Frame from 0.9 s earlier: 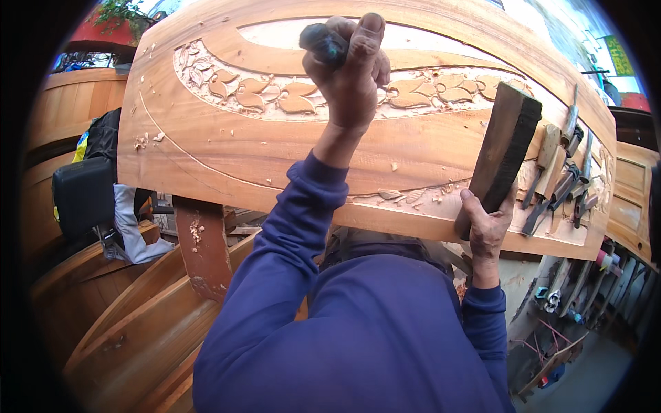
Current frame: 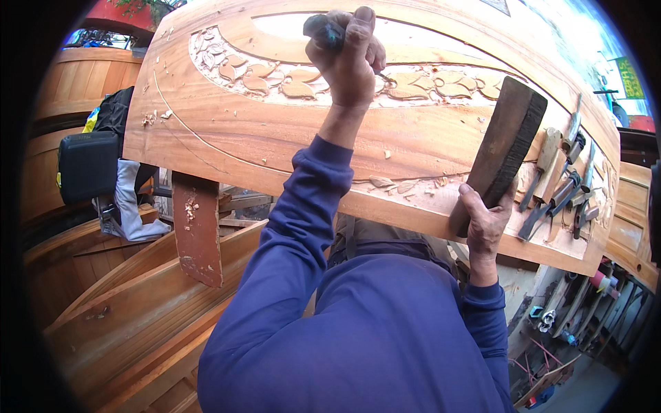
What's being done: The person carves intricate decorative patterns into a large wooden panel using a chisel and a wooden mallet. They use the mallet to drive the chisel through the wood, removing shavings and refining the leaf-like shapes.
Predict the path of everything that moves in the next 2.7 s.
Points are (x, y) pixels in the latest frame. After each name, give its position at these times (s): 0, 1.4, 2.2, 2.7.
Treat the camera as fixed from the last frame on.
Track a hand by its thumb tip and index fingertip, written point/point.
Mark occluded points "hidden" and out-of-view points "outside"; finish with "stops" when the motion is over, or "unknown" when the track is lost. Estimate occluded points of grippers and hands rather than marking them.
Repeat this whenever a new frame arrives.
dark-handled carving chisel: (339, 43) (315, 56) (383, 27) (386, 32)
dark wooden block mallet: (501, 153) (485, 18) hidden hidden
left hand: (359, 12)/(355, 33) (294, 21)/(309, 44) (408, 21)/(402, 40) (410, 24)/(405, 45)
right hand: (466, 189)/(497, 160) (521, 93)/(519, 22) unknown

